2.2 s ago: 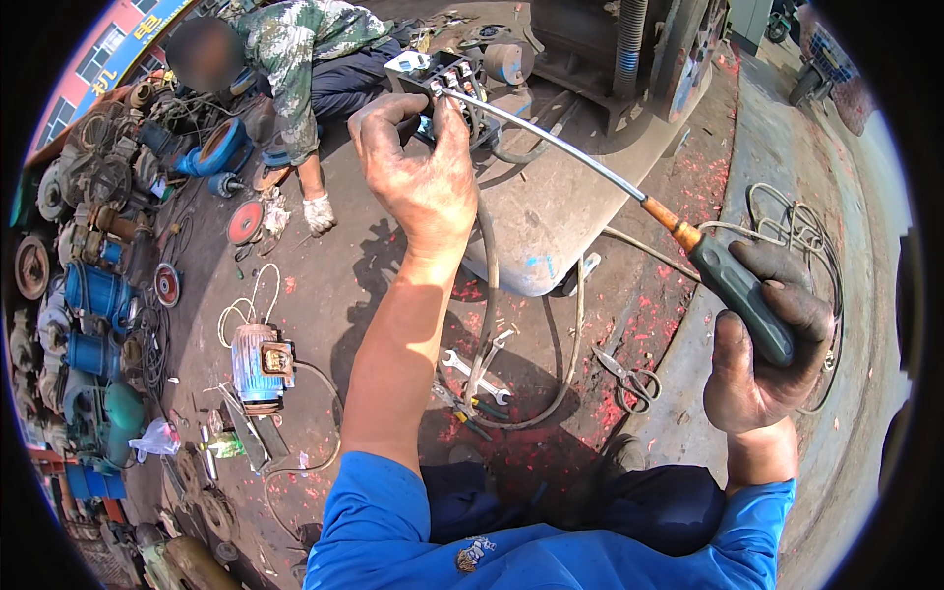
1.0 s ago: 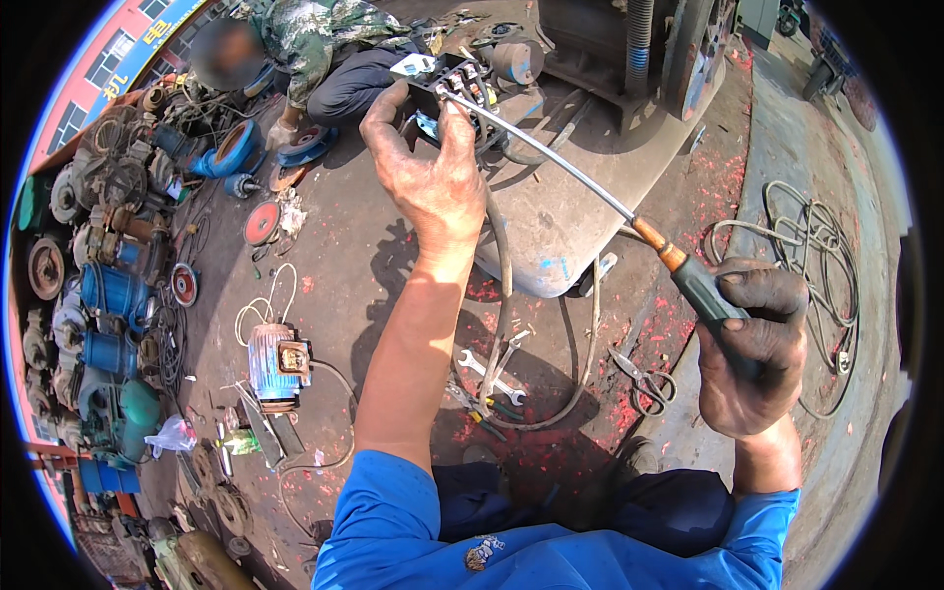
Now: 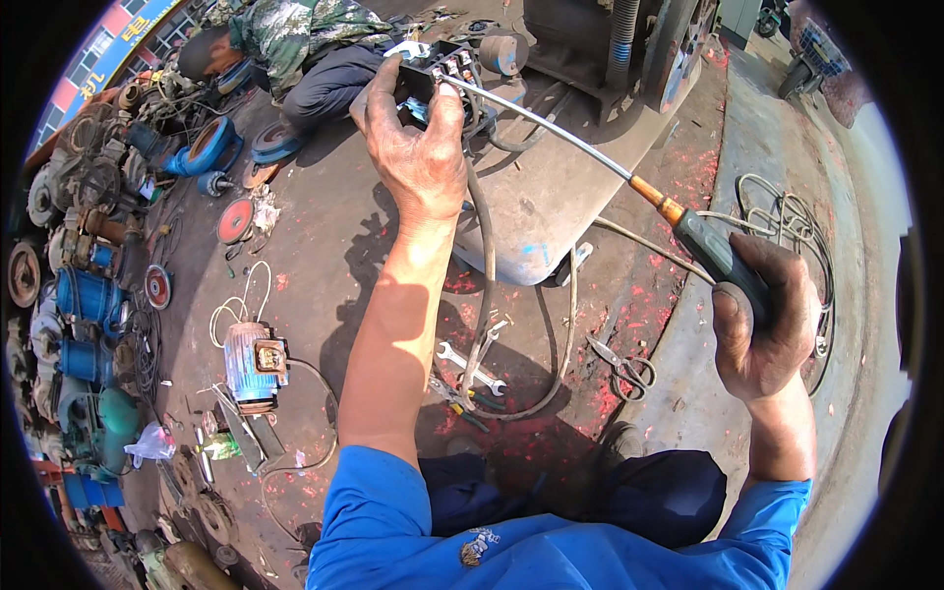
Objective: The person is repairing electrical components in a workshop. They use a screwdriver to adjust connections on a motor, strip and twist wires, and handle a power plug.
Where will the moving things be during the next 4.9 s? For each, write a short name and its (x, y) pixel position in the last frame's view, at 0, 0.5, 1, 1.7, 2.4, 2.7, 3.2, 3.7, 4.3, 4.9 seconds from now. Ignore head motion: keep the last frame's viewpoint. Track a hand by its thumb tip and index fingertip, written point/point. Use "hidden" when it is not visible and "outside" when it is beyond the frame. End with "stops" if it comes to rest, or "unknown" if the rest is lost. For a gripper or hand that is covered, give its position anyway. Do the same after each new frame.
long screwdriver with green and orange handle: (664, 206) (635, 216) (612, 197) (601, 208) (614, 201) (660, 222) (647, 244) (620, 256) (653, 236) (643, 252)
left hand: (451, 87)/(402, 63) (451, 87)/(408, 61) (452, 82)/(410, 59) (452, 82)/(413, 58) (471, 98)/(408, 63) (457, 112)/(407, 78) (461, 101)/(397, 71) (455, 117)/(395, 67) (429, 148)/(417, 154) (470, 151)/(451, 145)
right hand: (711, 284)/(737, 242) (714, 285)/(720, 244) (727, 252)/(711, 181) (701, 245)/(680, 203) (693, 243)/(676, 187) (678, 276)/(684, 234) (652, 293)/(647, 264) (633, 304)/(627, 276) (669, 282)/(665, 252) (647, 296)/(647, 265)

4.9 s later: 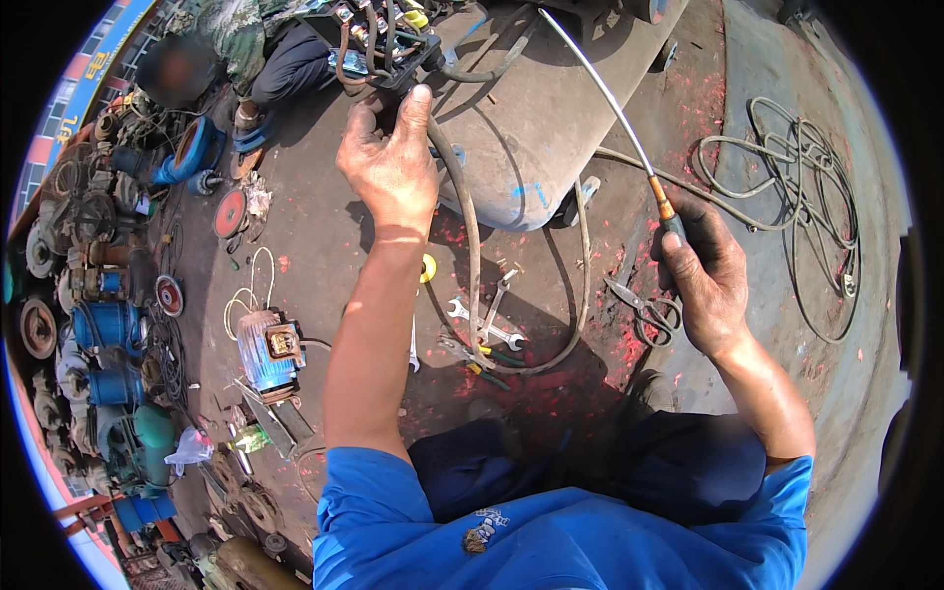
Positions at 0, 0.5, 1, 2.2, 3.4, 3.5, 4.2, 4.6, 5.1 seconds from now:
long screwdriver with green and orange handle: (653, 183) (690, 272) (690, 276) (604, 311) stops
left hand: (424, 91)/(404, 88) (423, 83)/(392, 77) (423, 90)/(394, 82) (419, 88)/(411, 83) (412, 102)/(409, 95) (410, 101)/(408, 94) (405, 105)/(405, 91) (423, 85)/(408, 81) (421, 85)/(408, 85)
right hand: (664, 238)/(661, 199) (690, 301)/(696, 283) (688, 308)/(695, 291) (445, 139)/(449, 116) (436, 144)/(441, 119) (435, 143)/(438, 117) (426, 134)/(424, 108) stops

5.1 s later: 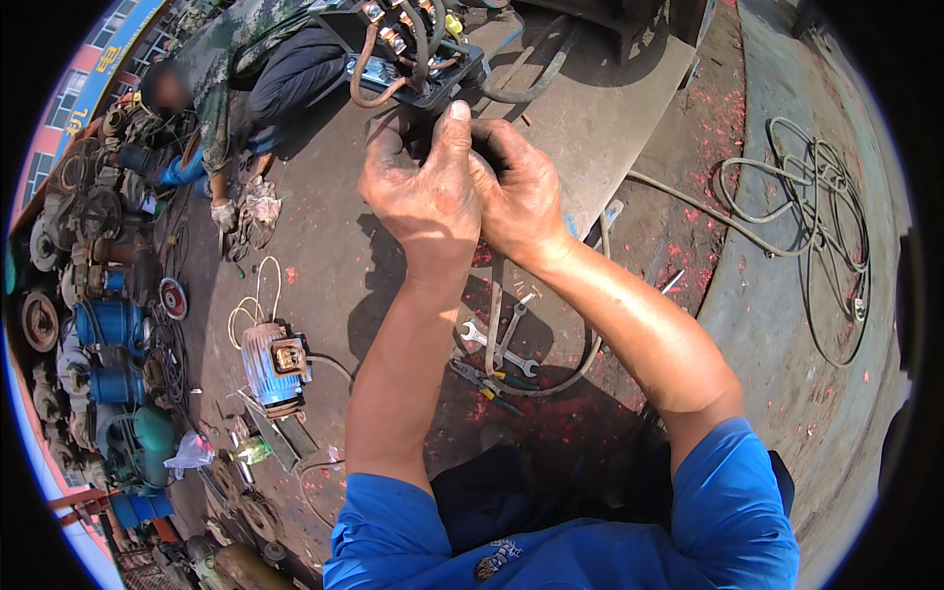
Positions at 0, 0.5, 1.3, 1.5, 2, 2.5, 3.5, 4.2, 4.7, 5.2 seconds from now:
left hand: (452, 106)/(436, 103) (451, 121)/(432, 107) (386, 104)/(383, 105) (392, 118)/(383, 110) (372, 91)/(376, 98) (403, 74)/(387, 80) (382, 60)/(341, 56) (377, 55)/(338, 56) unknown
right hand: (456, 158)/(455, 132) (452, 163)/(456, 138) (453, 174)/(479, 157) (453, 175)/(479, 159) (463, 166)/(475, 153) (430, 53)/(458, 45) (498, 140)/(501, 110) (574, 305)/(581, 281) (615, 236)/(612, 226) (612, 296)/(608, 282)

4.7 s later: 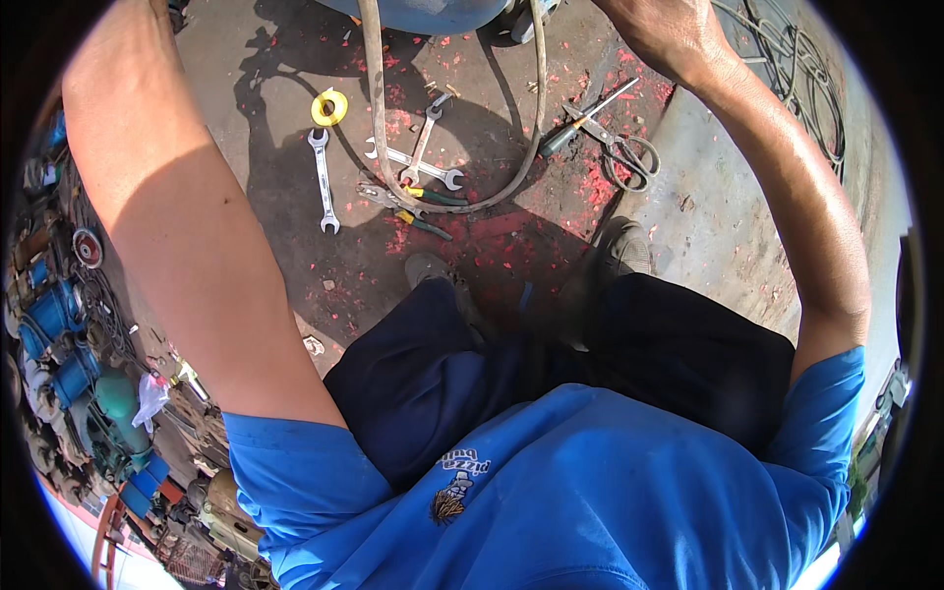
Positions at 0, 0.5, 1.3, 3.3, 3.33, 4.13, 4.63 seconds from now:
right hand: outside (553, 62)/(545, 47) (502, 105)/(498, 87) (784, 438)/(779, 426) (790, 441)/(784, 430) (853, 281)/(845, 282) (816, 201)/(824, 195)

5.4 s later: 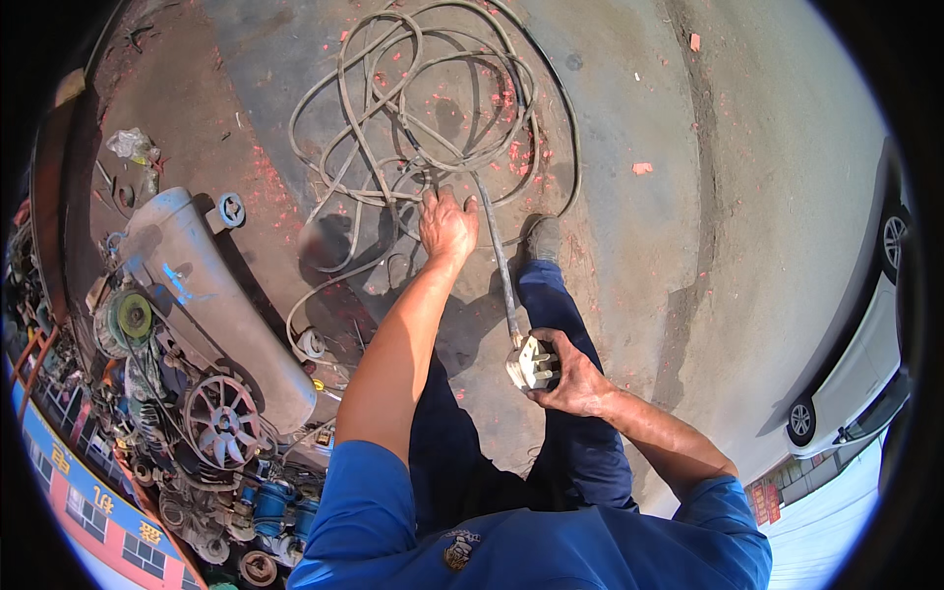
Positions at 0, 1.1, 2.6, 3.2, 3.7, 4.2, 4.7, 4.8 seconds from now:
long grey power cable with plug: (428, 140) (363, 269) (317, 454) hidden hidden hidden hidden hidden
left hand: (477, 207)/(447, 186) (131, 269)/(164, 263) unknown
right hand: (530, 395)/(535, 337) (736, 496)/(755, 465) (482, 472)/(487, 445) unknown

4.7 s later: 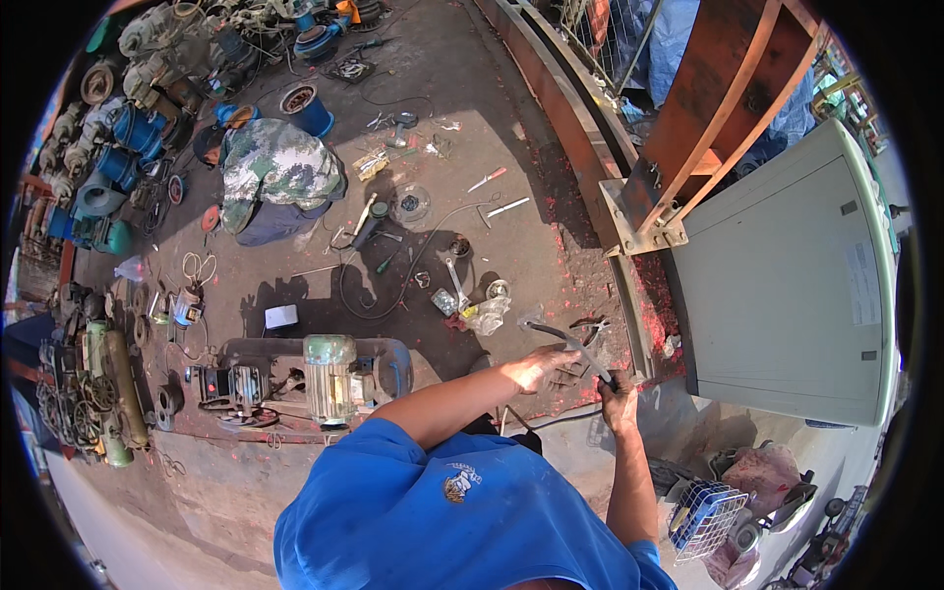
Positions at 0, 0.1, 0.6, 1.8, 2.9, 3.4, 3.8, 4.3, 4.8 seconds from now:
long grey power cable with plug: (584, 354) (586, 325) (573, 222) (548, 173) hidden hidden hidden hidden hidden
left hand: (577, 353)/(580, 356) (576, 322)/(578, 328) (390, 306)/(393, 310) (393, 155)/(394, 162) (396, 42)/(395, 45) (365, 0)/(364, 4) outside outside outside
right hand: (600, 383)/(603, 379) (603, 351)/(605, 349) (579, 227)/(582, 229) (564, 171)/(570, 176) outside outside/(483, 2) outside outside outside

